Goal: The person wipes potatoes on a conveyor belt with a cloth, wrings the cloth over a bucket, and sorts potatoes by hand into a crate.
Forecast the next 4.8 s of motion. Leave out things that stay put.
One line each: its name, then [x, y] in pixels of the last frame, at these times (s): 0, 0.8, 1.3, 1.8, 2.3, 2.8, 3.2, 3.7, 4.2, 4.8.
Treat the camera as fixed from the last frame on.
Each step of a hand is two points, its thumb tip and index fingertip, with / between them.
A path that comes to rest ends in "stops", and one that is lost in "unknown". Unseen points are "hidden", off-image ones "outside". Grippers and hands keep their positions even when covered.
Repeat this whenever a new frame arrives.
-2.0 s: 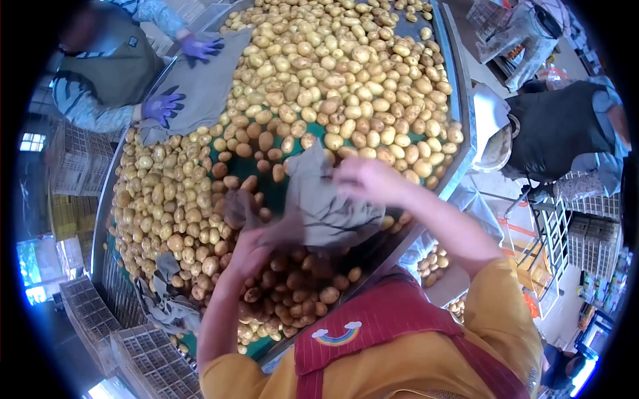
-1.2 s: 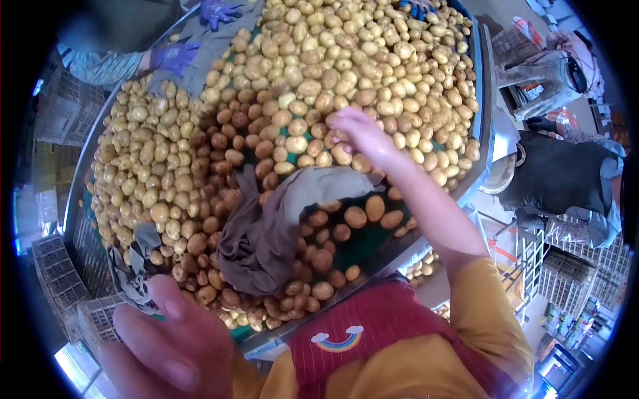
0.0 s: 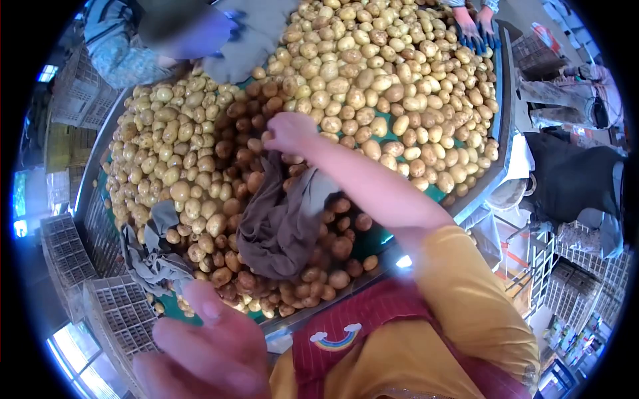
grey wiping cloth: [282, 221] [309, 211] [332, 203] [338, 205] stops
handful of yellow potatoes: hidden hidden hidden hidden hidden hidden hidden [420, 177] [430, 186] [442, 197]
right hand: [275, 138]/[274, 135] [526, 272]/[519, 260] [446, 141]/[447, 135] [458, 143]/[453, 132] [484, 290]/[491, 281] [398, 173]/[391, 152] [407, 147]/[401, 130] [419, 185]/[416, 172] [397, 153]/[402, 145] [445, 176]/[434, 181]

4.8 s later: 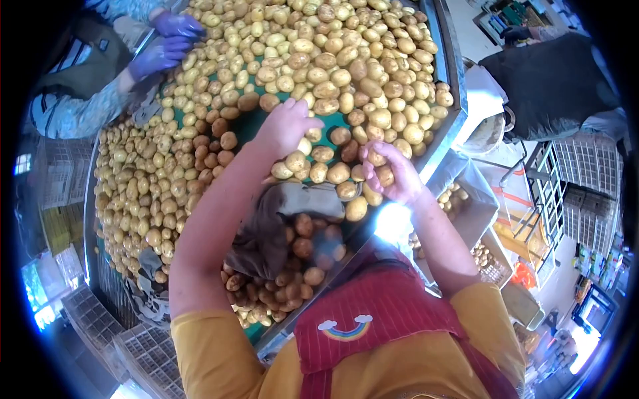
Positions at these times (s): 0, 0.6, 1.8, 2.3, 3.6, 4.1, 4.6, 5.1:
handful of yellow potatoes: [380, 168] [404, 199] hidden hidden hidden hidden hidden hidden
handful of small potatoes: hidden hidden hidden hidden [290, 47] [292, 54] [367, 128] [477, 185]
left hand: [301, 132]/[320, 125] [348, 187]/[349, 166] [263, 45]/[289, 31] [298, 73]/[295, 66] [286, 114]/[283, 101] [258, 74]/[258, 63] [261, 113]/[262, 108] [296, 101]/[294, 90]
right hand: [377, 143]/[367, 153] [423, 182]/[398, 180] [340, 19]/[325, 3] [334, 65]/[330, 57] [283, 54]/[283, 54] [288, 57]/[287, 55] [381, 110]/[355, 103] [495, 180]/[485, 168]

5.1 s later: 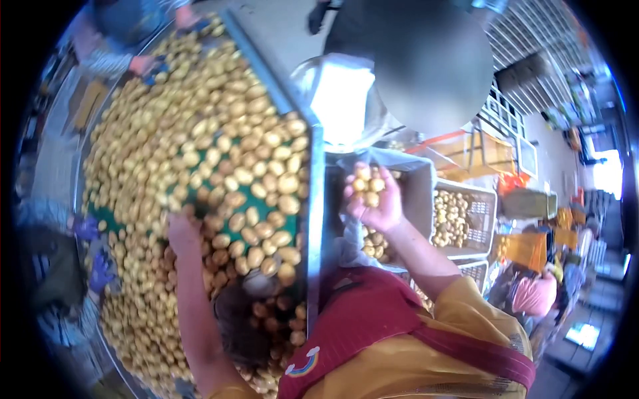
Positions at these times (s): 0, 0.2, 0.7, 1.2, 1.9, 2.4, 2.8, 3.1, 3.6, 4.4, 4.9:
grey wiping cloth: [240, 314] [240, 314] [240, 314] [240, 314] [208, 324] [166, 279] [186, 263] [226, 217] [211, 219] [230, 248] [187, 200]
handful of small potatoes: [367, 186] [442, 150] hidden hidden hidden hidden hidden hidden hidden hidden hidden
handful of small potatoes: hidden hidden [369, 229] [448, 145] hidden hidden hidden hidden hidden hidden hidden
left hand: [193, 220]/[186, 213] [195, 225]/[184, 222] [369, 246]/[379, 222] [276, 348]/[250, 332] [166, 349]/[161, 331] [131, 353]/[103, 327] [181, 351]/[169, 342] [208, 277]/[204, 248] [209, 286]/[197, 261] [223, 323]/[225, 311] [185, 263]/[184, 248]
right hand: [384, 165]/[362, 165] [455, 149]/[435, 139] [378, 204]/[357, 206] [424, 159]/[411, 158] [233, 321]/[198, 294] [174, 236]/[155, 224] [242, 272]/[202, 288] [257, 247]/[214, 238] [241, 265]/[216, 245] [261, 293]/[239, 265] [198, 246]/[194, 219]

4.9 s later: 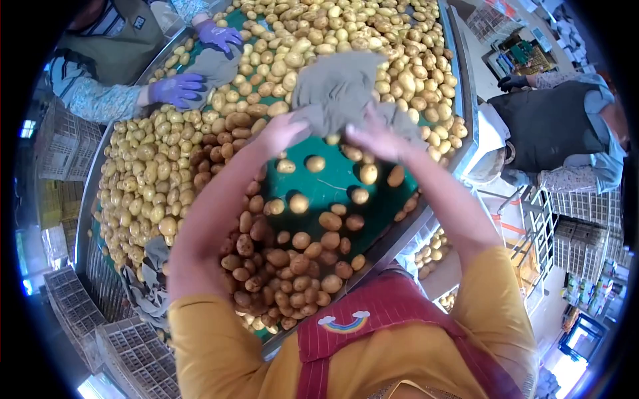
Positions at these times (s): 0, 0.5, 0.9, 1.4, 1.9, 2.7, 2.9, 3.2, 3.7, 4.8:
grey wiping cloth: [339, 98] [333, 139] [351, 163] [273, 167] [279, 150] [306, 227] [326, 159] [285, 244] [309, 162] [251, 170]
left hand: [307, 139]/[314, 127] [316, 175]/[319, 161] [316, 167]/[318, 158] [232, 213]/[241, 187] [249, 196]/[256, 164] [276, 269]/[292, 260] [296, 205]/[311, 192] [260, 312]/[283, 300] [297, 208]/[311, 189] [214, 172]/[186, 152]
right hand: [346, 136]/[349, 116] [359, 164]/[347, 144] [381, 165]/[376, 154] [280, 204]/[269, 182] [306, 192]/[295, 178] [351, 267]/[329, 258] [348, 201]/[338, 184] [323, 295]/[298, 292] [349, 194]/[327, 179] [254, 137]/[242, 113]

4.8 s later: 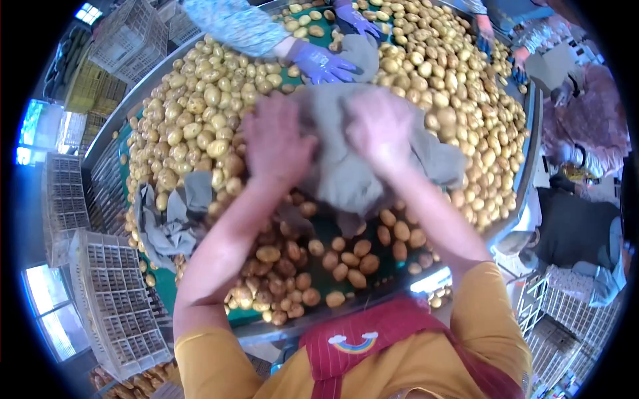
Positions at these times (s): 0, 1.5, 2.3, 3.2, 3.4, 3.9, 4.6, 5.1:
grey wiping cloth: [339, 155] [366, 169] [419, 151] [413, 148] [412, 160] [334, 145] [256, 209] [256, 209]
left hand: [304, 138]/[286, 104] [346, 194]/[352, 181] [431, 116]/[438, 93] [399, 135]/[411, 110] [400, 145]/[413, 119] [253, 120]/[244, 97] [422, 165]/[440, 153] [399, 112]/[412, 101]
right hand: [364, 126]/[365, 99] [371, 192]/[357, 169] [443, 120]/[454, 98] [420, 140]/[438, 110] [425, 159]/[441, 127] [506, 196]/[507, 188] [445, 145]/[446, 121] [422, 184]/[421, 180]

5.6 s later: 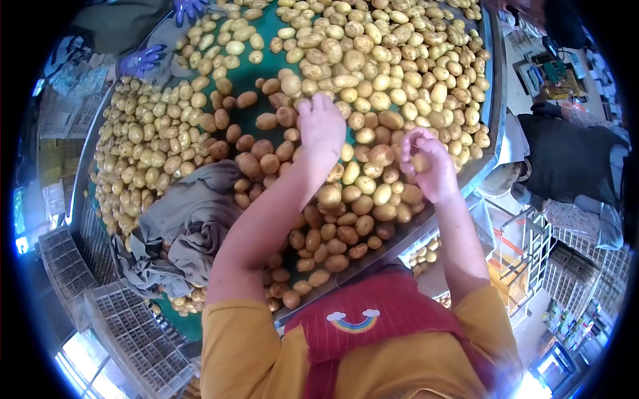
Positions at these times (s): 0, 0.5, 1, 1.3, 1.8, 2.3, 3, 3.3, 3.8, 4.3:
handful of small potatoes: [420, 162] hidden hidden hidden hidden hidden [401, 229] [393, 226] [418, 227] [464, 246]
left hand: [332, 123]/[326, 112] [260, 161]/[266, 160] [297, 200]/[301, 193] [337, 223]/[346, 209] [316, 160]/[327, 148] [327, 204]/[322, 193] [327, 169]/[340, 152] [345, 169]/[346, 154] [425, 227]/[428, 193] [404, 174]/[412, 169]
right hand: [417, 142]/[410, 141] [335, 216]/[320, 201] [413, 152]/[408, 138] [400, 190]/[401, 179] [405, 194]/[403, 186] [393, 194]/[393, 189] [422, 208]/[396, 201] [413, 206]/[391, 188] [443, 217]/[424, 192] [484, 246]/[482, 227]

